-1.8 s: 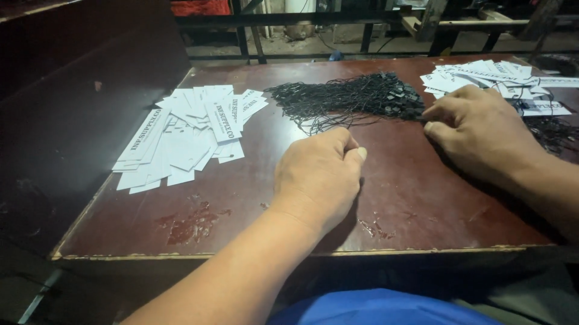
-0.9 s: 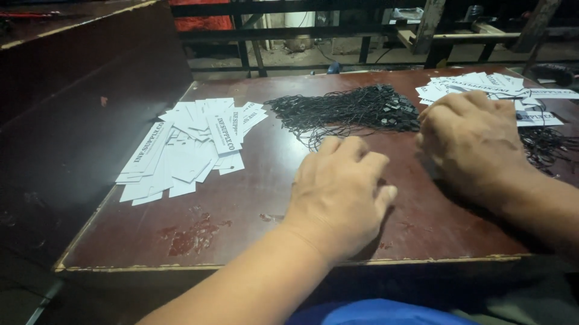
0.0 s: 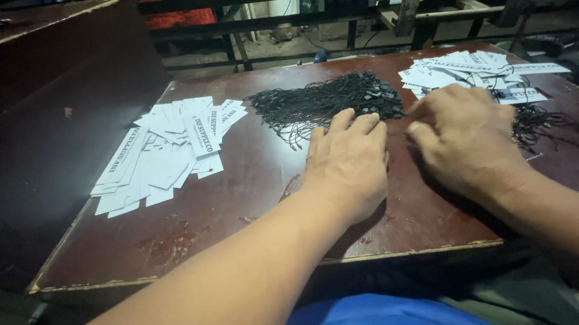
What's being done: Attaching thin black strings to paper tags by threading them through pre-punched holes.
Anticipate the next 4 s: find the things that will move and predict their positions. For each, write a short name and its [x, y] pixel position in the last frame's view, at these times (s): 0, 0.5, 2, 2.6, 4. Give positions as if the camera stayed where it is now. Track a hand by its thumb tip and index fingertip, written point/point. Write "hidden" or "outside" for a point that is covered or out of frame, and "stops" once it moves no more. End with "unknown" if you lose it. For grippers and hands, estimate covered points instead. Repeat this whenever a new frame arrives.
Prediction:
white printed paper tag: [202, 132] [202, 132] [202, 132] [202, 132] [177, 103]
thin black string: hidden hidden [344, 135] [331, 153] [340, 129]
left hand: [382, 147]/[381, 141] [378, 155]/[390, 144] [310, 144]/[325, 143] [322, 143]/[325, 111] [171, 133]/[171, 145]
right hand: [412, 125]/[411, 120] [395, 133]/[401, 136] [419, 124]/[418, 118] [333, 156]/[329, 156] [343, 134]/[345, 147]

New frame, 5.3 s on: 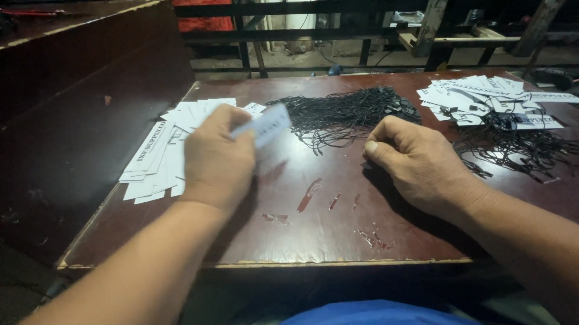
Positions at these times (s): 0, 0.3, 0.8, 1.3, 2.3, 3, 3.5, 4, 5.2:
white printed paper tag: [259, 129] [313, 148] [329, 173] [340, 175] [359, 188] [376, 188] [345, 190] [345, 182] [345, 181]
thin black string: [365, 140] [361, 138] [356, 159] [357, 159] [362, 145] [361, 141] [361, 138] [354, 134] hidden
left hand: [247, 134]/[252, 126] [292, 173]/[307, 134] [309, 171]/[323, 153] [311, 167]/[314, 172] [361, 144]/[361, 160] [378, 150]/[369, 156] [344, 139]/[344, 147] [346, 141]/[355, 138] [344, 139]/[356, 141]
right hand: [369, 145]/[367, 158] [371, 144]/[368, 150] [360, 155]/[358, 162] [362, 157]/[362, 161] [369, 145]/[373, 149] [372, 142]/[373, 145] [377, 140]/[375, 149] [362, 141]/[363, 149] [346, 150]/[346, 150]

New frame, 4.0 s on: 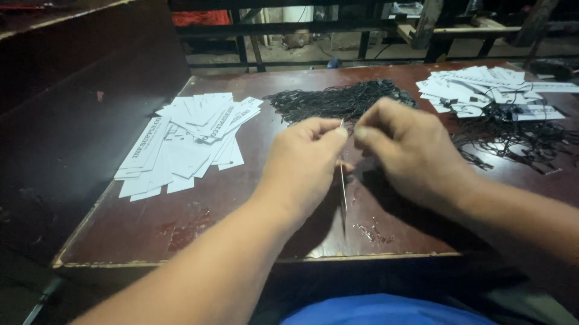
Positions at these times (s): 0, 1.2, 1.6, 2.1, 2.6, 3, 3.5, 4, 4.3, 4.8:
left hand: [344, 133]/[353, 130] [342, 132]/[353, 133] [347, 136]/[359, 140] [342, 135]/[358, 140] [341, 134]/[353, 137] [341, 135]/[352, 138] [342, 135]/[352, 138] [345, 133]/[353, 140] [342, 135]/[352, 138] [349, 136]/[361, 142]
right hand: [360, 133]/[361, 142] [344, 143]/[344, 143] [354, 132]/[355, 139] [351, 135]/[353, 143] [347, 143]/[350, 151] [350, 140]/[353, 151] [348, 143]/[349, 149] [349, 142]/[351, 148] [349, 142]/[348, 150] [361, 127]/[359, 134]

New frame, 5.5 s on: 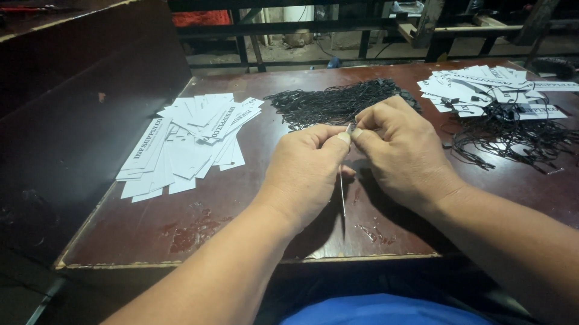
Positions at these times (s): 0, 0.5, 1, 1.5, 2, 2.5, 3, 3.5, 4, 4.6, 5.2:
right hand: [357, 130]/[357, 140] [347, 143]/[351, 156] [347, 144]/[351, 157] [351, 145]/[356, 159] [357, 132]/[360, 149] [356, 130]/[360, 140] [350, 143]/[356, 155] [357, 131]/[361, 146] [353, 135]/[359, 146] [357, 131]/[359, 145] [351, 137]/[358, 149]

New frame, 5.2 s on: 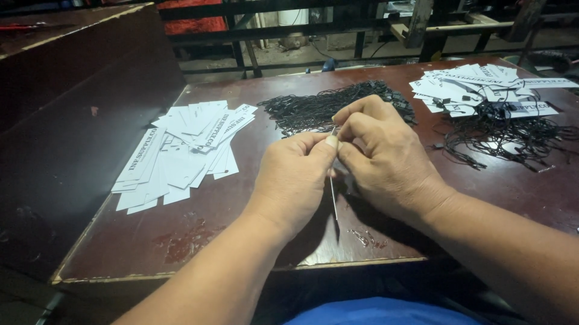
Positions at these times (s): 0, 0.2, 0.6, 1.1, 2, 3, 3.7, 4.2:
left hand: [334, 141]/[347, 150] [329, 140]/[344, 147] [330, 139]/[344, 148] [333, 139]/[345, 146] [334, 141]/[346, 150] [336, 140]/[346, 147] [338, 141]/[348, 149] [327, 137]/[331, 154]

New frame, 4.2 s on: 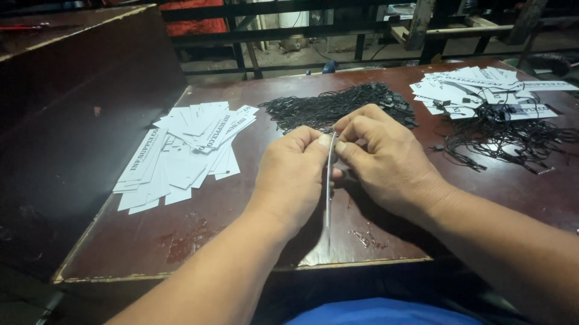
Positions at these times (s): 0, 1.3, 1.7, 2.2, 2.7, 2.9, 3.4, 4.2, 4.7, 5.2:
white printed paper tag: [328, 182] [341, 194] [340, 194] [342, 195] [340, 177] [349, 152] [359, 103] [357, 93] [361, 93] [390, 78]
thin black string: hidden hidden hidden hidden hidden hidden hidden [332, 142] [329, 148] [359, 135]
left hand: [329, 138]/[333, 155] [328, 141]/[325, 160] [327, 142]/[326, 158] [325, 141]/[324, 160] [314, 135]/[317, 152] [313, 135]/[317, 154] [323, 143]/[322, 160] [314, 134]/[311, 143] [305, 130]/[299, 138] [349, 145]/[343, 154]
right hand: [339, 143]/[343, 157] [336, 145]/[337, 155] [338, 147]/[336, 153] [335, 148]/[333, 156] [337, 179]/[324, 149] [320, 163]/[325, 162] [334, 155]/[322, 152] [345, 133]/[346, 155] [346, 131]/[349, 155] [366, 115]/[363, 140]

